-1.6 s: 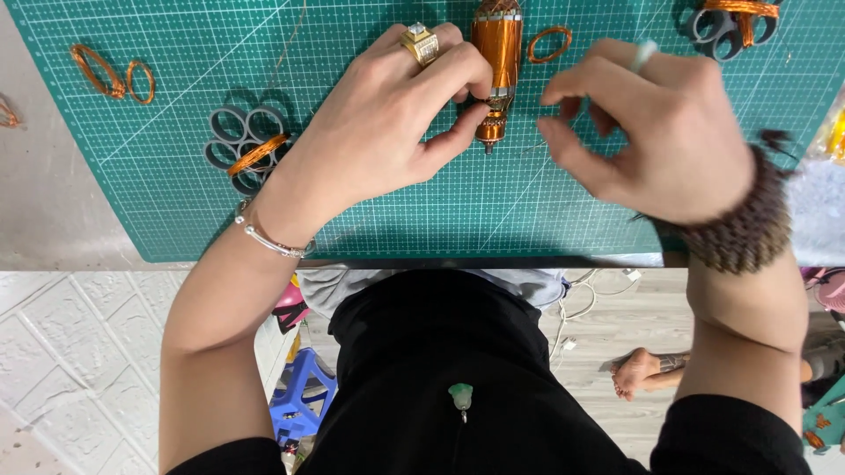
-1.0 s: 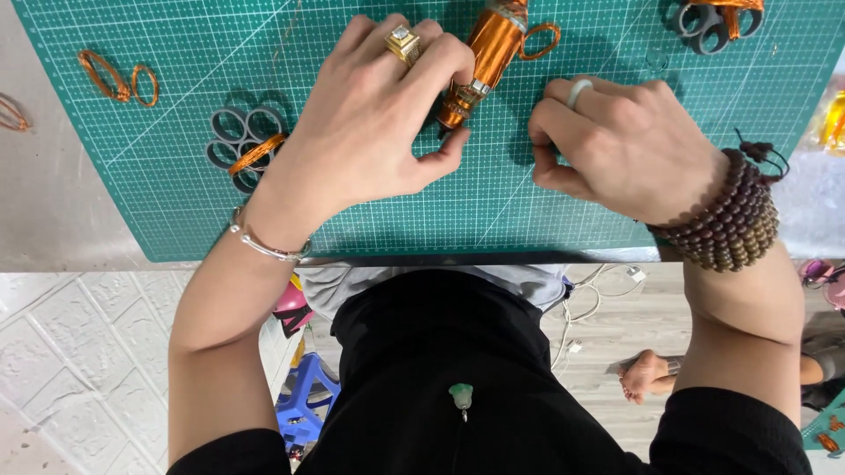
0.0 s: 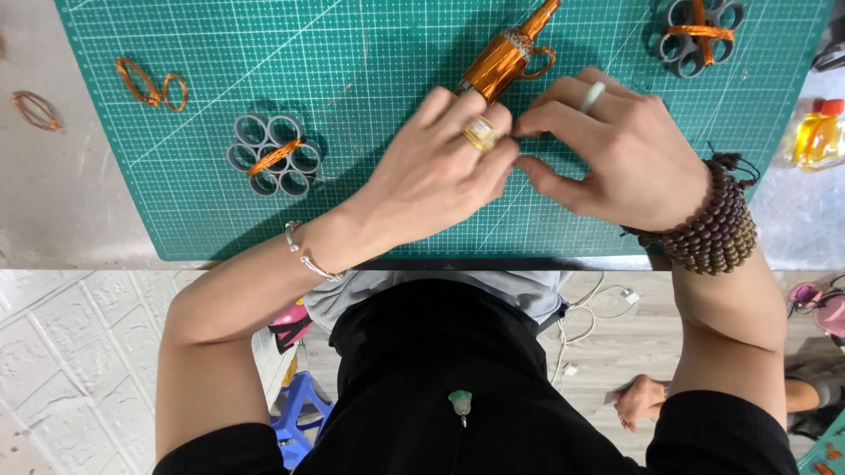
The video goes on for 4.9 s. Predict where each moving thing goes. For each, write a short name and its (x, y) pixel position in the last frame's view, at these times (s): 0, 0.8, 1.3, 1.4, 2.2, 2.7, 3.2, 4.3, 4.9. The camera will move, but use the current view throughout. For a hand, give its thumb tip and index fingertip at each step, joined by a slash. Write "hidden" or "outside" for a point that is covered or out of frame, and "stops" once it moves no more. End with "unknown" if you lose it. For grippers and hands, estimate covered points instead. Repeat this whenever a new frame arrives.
left hand: (511, 155)/(496, 141) (502, 128)/(490, 121) (473, 109)/(476, 118) (422, 78)/(428, 93) (487, 97)/(478, 102) (472, 125)/(447, 103) (465, 118)/(449, 102) (458, 110)/(447, 105) (451, 104)/(452, 95)
right hand: (519, 156)/(522, 129) (526, 122)/(525, 117) (517, 121)/(509, 129) (562, 92)/(544, 101) (541, 88)/(542, 104) (505, 107)/(510, 109) (502, 105)/(512, 101) (500, 94)/(500, 97) (491, 92)/(495, 90)

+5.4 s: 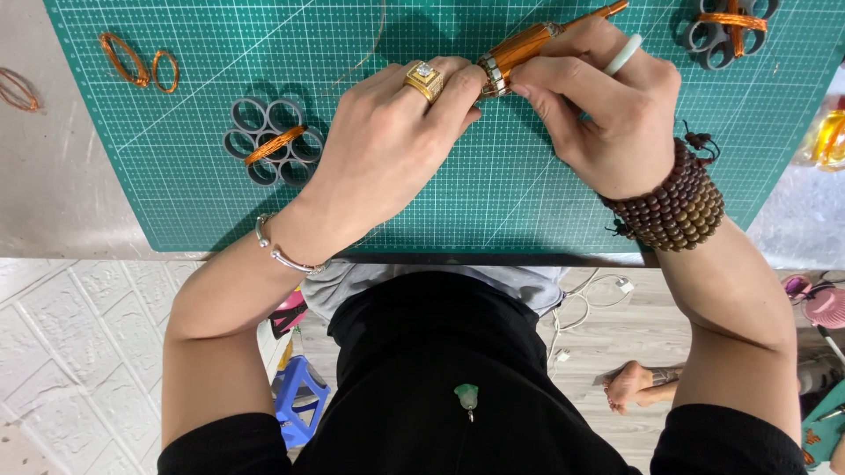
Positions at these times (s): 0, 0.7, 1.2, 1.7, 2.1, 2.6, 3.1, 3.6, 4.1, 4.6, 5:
left hand: (467, 95)/(469, 83) (486, 87)/(473, 83) (469, 81)/(478, 80) (465, 96)/(467, 84) (469, 93)/(461, 76) (473, 94)/(468, 71) (476, 97)/(469, 69) (487, 88)/(466, 80) (482, 80)/(468, 78) (462, 85)/(473, 69) (468, 79)/(476, 82)

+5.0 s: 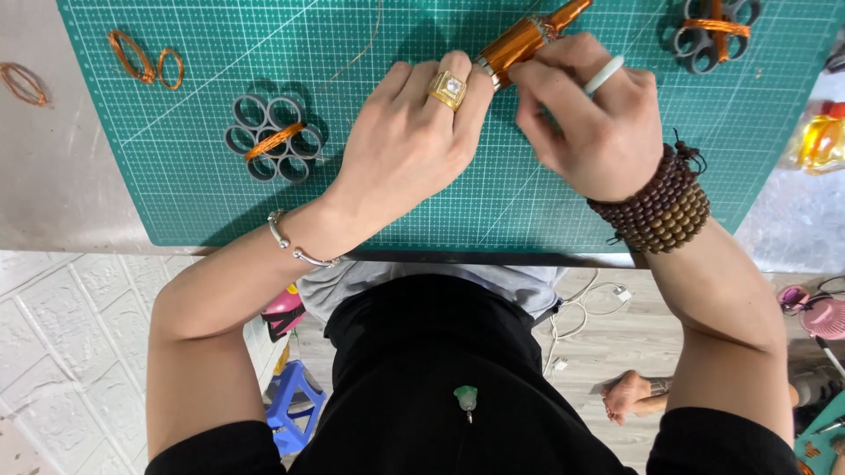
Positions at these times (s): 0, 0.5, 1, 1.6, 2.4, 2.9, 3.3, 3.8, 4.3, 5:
copper-wound motor armature: (510, 50) (526, 56) (540, 71) (535, 73) (531, 59) stops
left hand: (461, 78)/(469, 80) (473, 66)/(465, 79) (479, 88)/(465, 95) (484, 109)/(495, 66) (484, 116)/(491, 71) (482, 115)/(496, 82) (483, 114)/(491, 89) (488, 118)/(492, 99) (501, 118)/(501, 91) (491, 123)/(493, 96)
right hand: (519, 78)/(518, 70) (494, 104)/(497, 20) (493, 98)/(520, 31) (495, 118)/(510, 38) (511, 93)/(522, 94) (514, 91)/(520, 93) (509, 94)/(516, 97) (504, 103)/(523, 100) (517, 103)/(521, 94) (499, 119)/(513, 101)

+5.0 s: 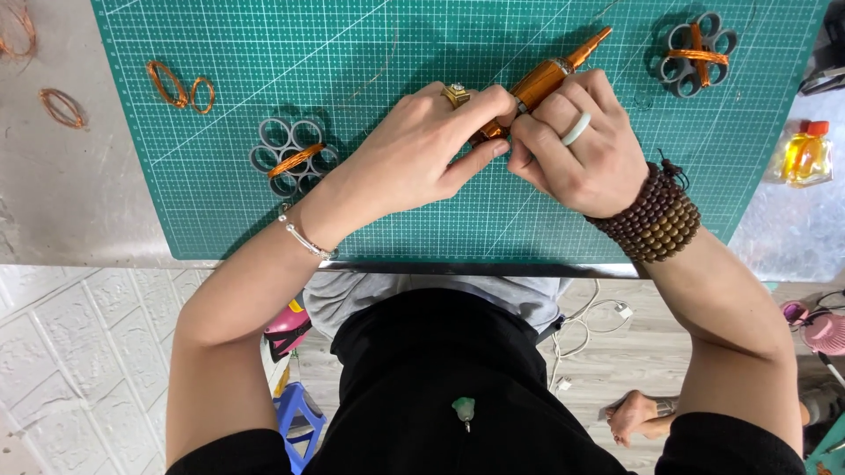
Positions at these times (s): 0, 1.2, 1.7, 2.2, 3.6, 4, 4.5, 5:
right hand: (507, 142)/(518, 126) (514, 124)/(542, 107) (513, 128)/(543, 105) (513, 124)/(539, 108) (517, 122)/(545, 108) (529, 121)/(544, 110) (516, 117)/(519, 115) (511, 120)/(524, 115)

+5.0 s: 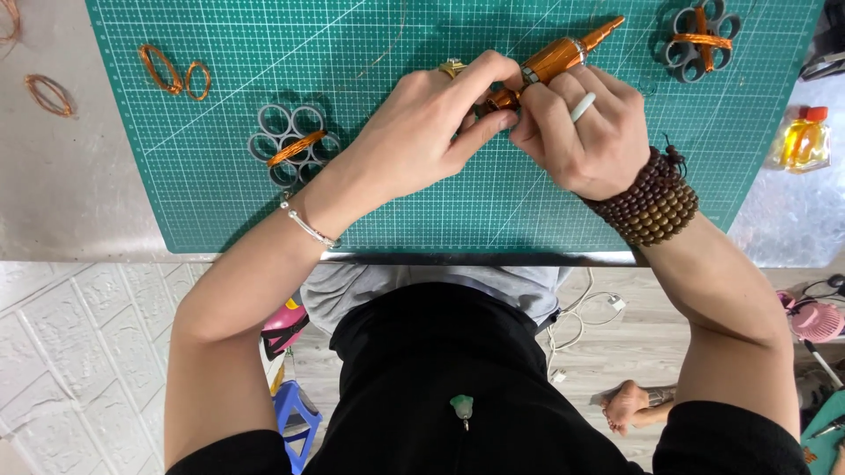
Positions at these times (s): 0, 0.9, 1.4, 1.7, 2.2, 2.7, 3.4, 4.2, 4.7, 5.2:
copper-wound motor armature: (551, 63) (545, 64) (547, 60) (547, 62) (548, 64) (546, 61) (547, 62) (542, 76) (543, 87) (545, 87)
right hand: (517, 104)/(530, 100) (530, 111)/(537, 111) (522, 101)/(527, 93) (517, 116)/(522, 97) (528, 109)/(531, 110) (520, 109)/(516, 94) (520, 115)/(518, 101) (518, 101)/(522, 50) (513, 114)/(533, 55) (512, 114)/(533, 52)

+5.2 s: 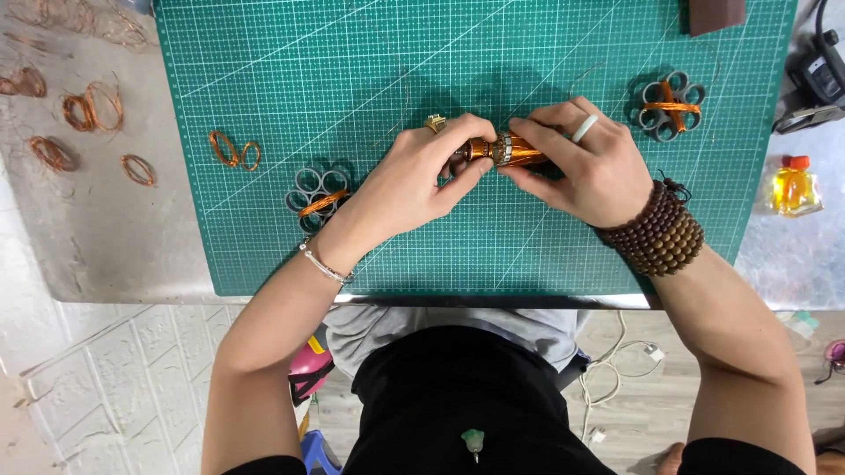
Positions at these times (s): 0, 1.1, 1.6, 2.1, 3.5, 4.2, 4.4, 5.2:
copper-wound motor armature: (526, 149) (520, 155) (523, 163) (526, 167) (527, 166) (520, 166) (520, 166) (526, 171)
right hand: (502, 171)/(515, 122) (499, 171)/(502, 151) (499, 176)/(507, 148) (501, 178)/(506, 152) (507, 188)/(520, 142) (503, 183)/(503, 162) (502, 184)/(500, 159) (504, 187)/(511, 156)

